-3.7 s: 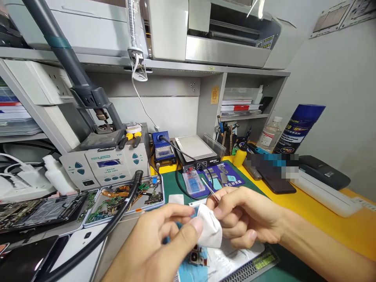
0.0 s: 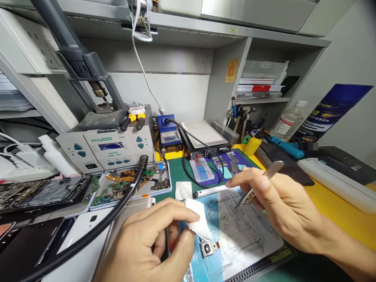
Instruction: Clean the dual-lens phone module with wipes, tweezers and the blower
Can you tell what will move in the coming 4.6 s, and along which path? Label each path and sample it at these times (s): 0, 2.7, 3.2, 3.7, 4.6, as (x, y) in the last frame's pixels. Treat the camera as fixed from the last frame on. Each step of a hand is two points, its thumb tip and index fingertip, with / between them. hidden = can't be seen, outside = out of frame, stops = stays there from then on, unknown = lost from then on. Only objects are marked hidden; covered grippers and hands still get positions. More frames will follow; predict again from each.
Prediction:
metal tweezers: (257, 188) (250, 212) (247, 214) (261, 185) (243, 255)
white cleaning wipe: hidden (212, 244) (209, 246) (208, 241) (182, 244)
right hand: (250, 176)/(231, 193) (218, 232)/(222, 234) (217, 230)/(218, 236) (227, 190)/(233, 203) (227, 270)/(211, 246)

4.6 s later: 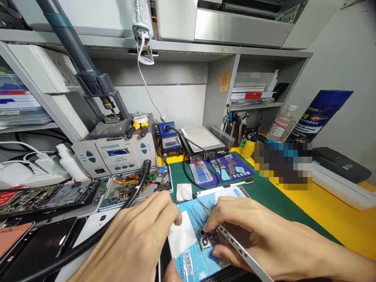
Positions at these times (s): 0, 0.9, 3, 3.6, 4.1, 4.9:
metal tweezers: (235, 244) (250, 185) (247, 224) (262, 217) (267, 201) (259, 165)
dual-lens phone camera module: (206, 240) (212, 197) (222, 205) (225, 203) stops
left hand: (157, 251)/(177, 232) (196, 216)/(198, 214) unknown
right hand: (221, 257)/(208, 237) (218, 195)/(219, 189) (253, 206)/(235, 214) (251, 202)/(242, 203) (238, 187)/(239, 187) (240, 175)/(226, 170)

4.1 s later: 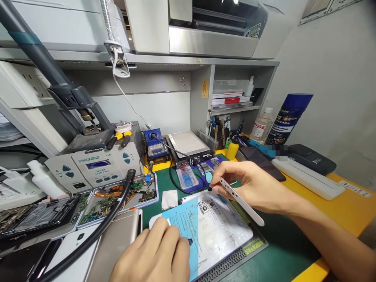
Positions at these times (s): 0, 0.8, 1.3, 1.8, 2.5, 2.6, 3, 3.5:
metal tweezers: (240, 201) (229, 168) (229, 172) (231, 217) (234, 218) (234, 217) (241, 218) (256, 228)
white cleaning wipe: hidden (163, 244) (149, 244) (189, 240) (198, 248) (198, 244) (200, 230) (184, 265)
right hand: (215, 190)/(216, 189) (213, 178)/(203, 174) (213, 181)/(203, 179) (201, 260)/(191, 220) (209, 259)/(194, 222) (208, 259)/(194, 221) (209, 251)/(198, 220) (217, 228)/(207, 210)

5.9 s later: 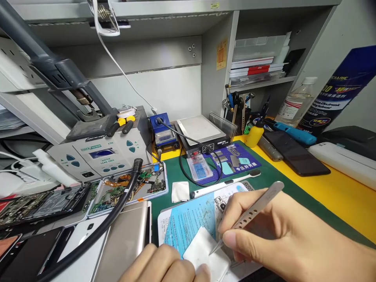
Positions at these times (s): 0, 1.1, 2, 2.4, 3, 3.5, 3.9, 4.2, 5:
metal tweezers: (248, 217) (249, 198) (254, 216) (238, 206) (239, 200) (259, 194) (249, 189) (259, 170) (238, 193)
white cleaning wipe: (206, 255) (209, 244) (206, 240) (201, 242) (204, 239) (209, 228) (211, 228) (213, 214) (204, 230)
small black camera module: (208, 255) (208, 255) (208, 255) (208, 255) (208, 255) (207, 254) (209, 255) (205, 248) hidden
right hand: (222, 230)/(237, 249) (224, 221)/(224, 218) (233, 244)/(222, 237) (225, 224)/(217, 214) (224, 211)/(222, 207) (234, 219)/(235, 212) (232, 205)/(234, 200) (236, 182)/(235, 179) (221, 200)/(225, 207)

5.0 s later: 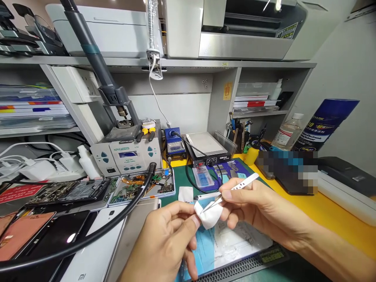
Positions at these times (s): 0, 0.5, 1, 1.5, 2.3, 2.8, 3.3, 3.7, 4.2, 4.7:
metal tweezers: (233, 190) (242, 191) (249, 194) (243, 206) (248, 204) (257, 184) (272, 205) hidden hidden hidden
white cleaning wipe: (208, 214) (206, 214) (208, 209) (200, 210) (207, 214) (199, 213) (208, 232) (215, 241) (226, 234) (220, 239)
small black camera module: hidden hidden (201, 217) (199, 217) (197, 217) hidden hidden hidden (206, 248) hidden
left hand: (207, 211)/(204, 218) (202, 212)/(203, 222) (200, 212)/(198, 216) (201, 210)/(193, 191) (200, 213)/(200, 213) (190, 207)/(194, 207) (201, 223)/(203, 226) (209, 227)/(214, 233) (201, 242)/(205, 243) (193, 231)/(197, 216)
right hand: (221, 194)/(224, 199) (226, 200)/(226, 201) (227, 202)/(225, 202) (227, 219)/(222, 213) (227, 215)/(223, 210) (238, 183)/(246, 204) (246, 190)/(258, 196) (232, 280)/(221, 223) (231, 205)/(237, 218) (220, 204)/(233, 223)

